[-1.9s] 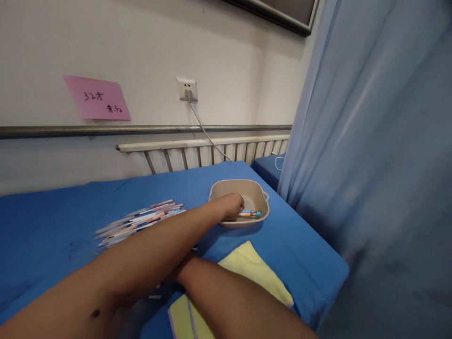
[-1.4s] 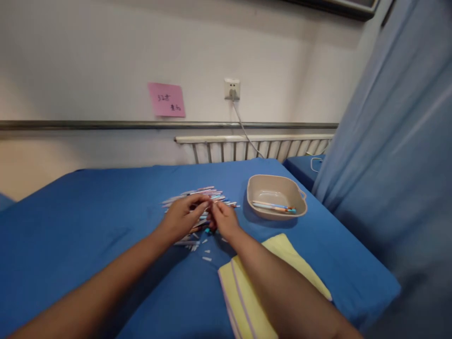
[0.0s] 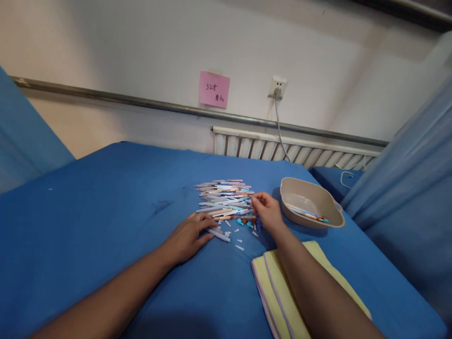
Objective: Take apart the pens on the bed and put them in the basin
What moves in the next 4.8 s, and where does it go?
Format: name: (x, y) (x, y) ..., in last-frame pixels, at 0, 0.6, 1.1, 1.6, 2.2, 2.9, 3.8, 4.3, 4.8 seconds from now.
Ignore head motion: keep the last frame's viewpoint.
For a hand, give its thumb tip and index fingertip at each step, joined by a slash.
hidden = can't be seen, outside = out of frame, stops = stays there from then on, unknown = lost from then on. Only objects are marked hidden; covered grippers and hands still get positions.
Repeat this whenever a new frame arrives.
lavender pen barrel: (220, 235) (229, 226) (211, 202) (203, 200) (202, 201) (205, 205) (210, 204) (208, 205) (214, 209)
peach pen top with brown end: hidden hidden hidden hidden (219, 219) (231, 231) stops
left hand: (214, 235)/(221, 229) (224, 228)/(225, 228) (210, 207)/(212, 206) (204, 204)/(206, 207) (204, 203)/(206, 206) (207, 207)/(210, 210) (212, 210)/(211, 212) (210, 209)/(209, 211) (214, 214)/(214, 211)
right hand: (252, 197)/(252, 200) (256, 198)/(256, 201) (239, 217)/(235, 216) (237, 218)/(232, 216) (231, 222)/(230, 222) (235, 224)/(233, 225) (237, 222)/(237, 222) (234, 224)/(236, 223) (246, 205)/(242, 205)

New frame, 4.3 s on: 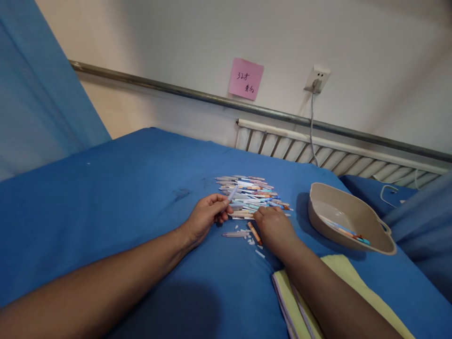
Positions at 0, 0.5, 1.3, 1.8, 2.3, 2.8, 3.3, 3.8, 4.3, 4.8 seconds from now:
lavender pen barrel: (232, 197) (238, 203) (233, 207) (240, 217) (239, 219) (223, 199) (228, 200) (229, 199) (229, 191) (218, 191)
thin white pen refill: hidden hidden hidden hidden hidden (245, 220) (245, 220) (243, 225) (235, 226) (238, 206)
left hand: (232, 202)/(229, 203) (236, 208)/(234, 204) (236, 211)/(236, 206) (243, 223)/(243, 218) (242, 224)/(242, 220) (226, 199)/(225, 198) (231, 203)/(227, 201) (231, 202)/(228, 200) (228, 196)/(225, 194) (217, 193)/(215, 192)
right hand: (253, 222)/(255, 222) (271, 204)/(265, 203) (269, 209)/(264, 208) (257, 217)/(253, 213) (255, 215)/(250, 217) (274, 217)/(268, 218) (259, 221)/(253, 219) (256, 229)/(250, 222) (249, 228)/(242, 227) (249, 216)/(243, 211)

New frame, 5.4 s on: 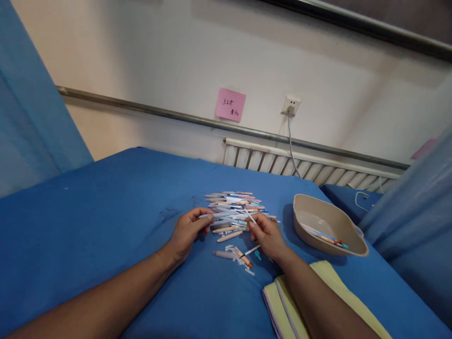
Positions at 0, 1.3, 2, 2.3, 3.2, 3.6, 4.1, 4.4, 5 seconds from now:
lavender pen barrel: (211, 216) (217, 222) (230, 241) (231, 239) (229, 215) (224, 215) stops
thin white pen refill: (251, 218) (250, 227) hidden hidden hidden hidden hidden hidden hidden
grey-pink pen barrel: (225, 254) (225, 254) (225, 254) (225, 254) (225, 254) (225, 254) (225, 254) (227, 255) (241, 235)
left hand: (215, 215)/(214, 217) (220, 224)/(218, 222) (233, 246)/(233, 243) (234, 245)/(233, 244) (227, 225)/(227, 225) (224, 223)/(224, 223) (224, 220)/(228, 222) stops
right hand: (249, 223)/(246, 223) (251, 230)/(243, 226) (248, 236)/(237, 225) (272, 219)/(244, 215) (258, 251)/(254, 253) (248, 234)/(245, 232) (237, 254)/(234, 246) (235, 260)/(230, 254) (250, 237)/(248, 240)

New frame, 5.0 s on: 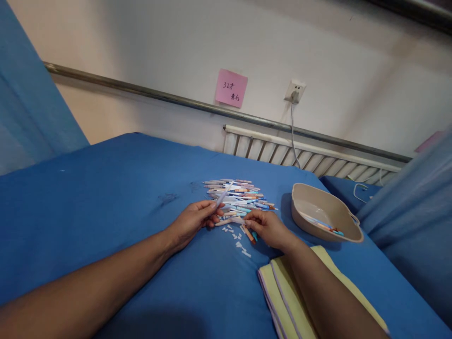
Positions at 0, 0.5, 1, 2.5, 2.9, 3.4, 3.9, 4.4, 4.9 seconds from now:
lavender pen barrel: (218, 202) (221, 197) (222, 196) (222, 201) (221, 206) (224, 207) (227, 210) stops
peach pen top with brown end: (247, 233) (247, 233) (247, 233) (250, 209) (258, 206) (263, 205) (264, 205) (261, 202) (262, 201)
grey-pink pen barrel: (237, 220) (238, 230) stops
left hand: (220, 205)/(225, 206) (221, 204)/(223, 207) (221, 204)/(224, 206) (222, 209)/(223, 212) (223, 210)/(225, 211) (223, 212)/(225, 211) (226, 214)/(226, 214) stops
right hand: (246, 222)/(243, 225) (269, 216)/(272, 222) (268, 223)/(269, 223) (247, 211)/(245, 205) (260, 200)/(257, 197) (261, 199)/(258, 195) (262, 199)/(262, 204) stops

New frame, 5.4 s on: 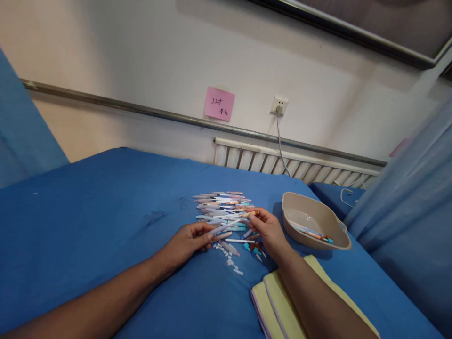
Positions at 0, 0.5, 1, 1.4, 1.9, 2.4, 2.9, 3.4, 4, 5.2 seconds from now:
lavender pen barrel: (220, 230) (218, 231) (218, 231) (218, 231) (219, 231) (219, 232) (220, 232) (219, 231) (224, 232) (214, 240)
peach pen top with brown end: (251, 215) (251, 215) (256, 216) (255, 217) (250, 216) (249, 216) (249, 217) (252, 214) (241, 224) (242, 236)
left hand: (218, 235)/(220, 235) (218, 236)/(219, 236) (219, 235)/(220, 234) (218, 235)/(220, 235) (218, 235)/(221, 235) (217, 235)/(220, 238) (218, 236)/(221, 237) (218, 236)/(221, 237) (220, 238)/(223, 239) (220, 247)/(220, 243)
right hand: (251, 216)/(248, 213) (257, 210)/(253, 214) (258, 212)/(255, 210) (258, 211)/(254, 210) (256, 212)/(254, 213) (255, 213)/(253, 214) (253, 215)/(251, 214) (256, 212)/(254, 212) (244, 224)/(243, 221) (234, 242)/(232, 242)

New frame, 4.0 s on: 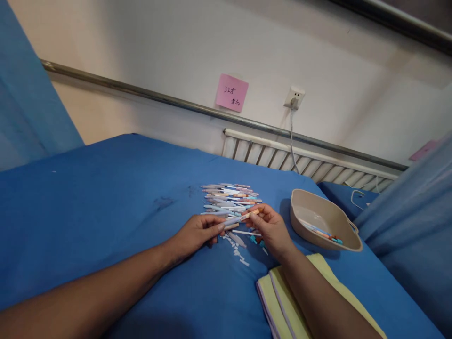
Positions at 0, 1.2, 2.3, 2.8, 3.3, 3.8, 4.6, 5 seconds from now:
lavender pen barrel: (231, 221) (221, 228) (223, 228) (226, 230) (230, 239) (221, 230) (217, 221) (218, 220)
peach pen top with brown end: (249, 215) (249, 227) (244, 229) (246, 227) (245, 225) (231, 204) (227, 205) (226, 208)
left hand: (228, 227)/(230, 229) (227, 236)/(226, 232) (227, 229)/(225, 236) (228, 232)/(225, 232) (233, 246)/(235, 245) (230, 225)/(228, 224) (222, 224)/(226, 224) (229, 226)/(226, 229)
right hand: (252, 215)/(251, 212) (241, 232)/(239, 232) (241, 233)/(237, 232) (239, 232)/(240, 222) (236, 237)/(233, 234) (264, 229)/(271, 235) (270, 219)/(271, 219) (275, 228)/(269, 225)

